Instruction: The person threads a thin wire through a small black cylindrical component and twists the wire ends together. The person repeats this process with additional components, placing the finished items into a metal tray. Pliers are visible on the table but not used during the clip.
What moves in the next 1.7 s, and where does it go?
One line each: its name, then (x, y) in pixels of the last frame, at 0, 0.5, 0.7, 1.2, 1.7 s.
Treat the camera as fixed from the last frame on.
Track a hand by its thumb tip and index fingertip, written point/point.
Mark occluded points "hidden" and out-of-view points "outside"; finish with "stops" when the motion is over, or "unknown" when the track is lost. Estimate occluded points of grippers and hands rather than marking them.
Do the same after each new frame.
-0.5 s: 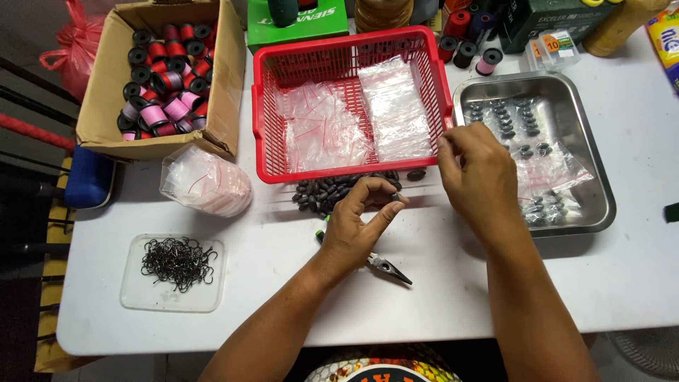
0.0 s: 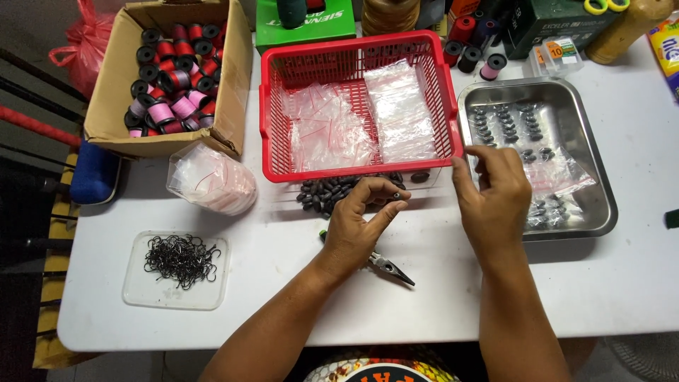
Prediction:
small black cylindrical component: (397, 196) (396, 191) (399, 192) (409, 202) (447, 184)
left hand: (408, 202)/(400, 190) (398, 196)/(393, 185) (399, 195)/(395, 185) (404, 194)/(414, 199) (396, 192)/(411, 182)
right hand: (453, 158)/(465, 153) (405, 197)/(407, 186) (409, 199)/(413, 183) (407, 205)/(409, 190) (442, 186)/(449, 171)

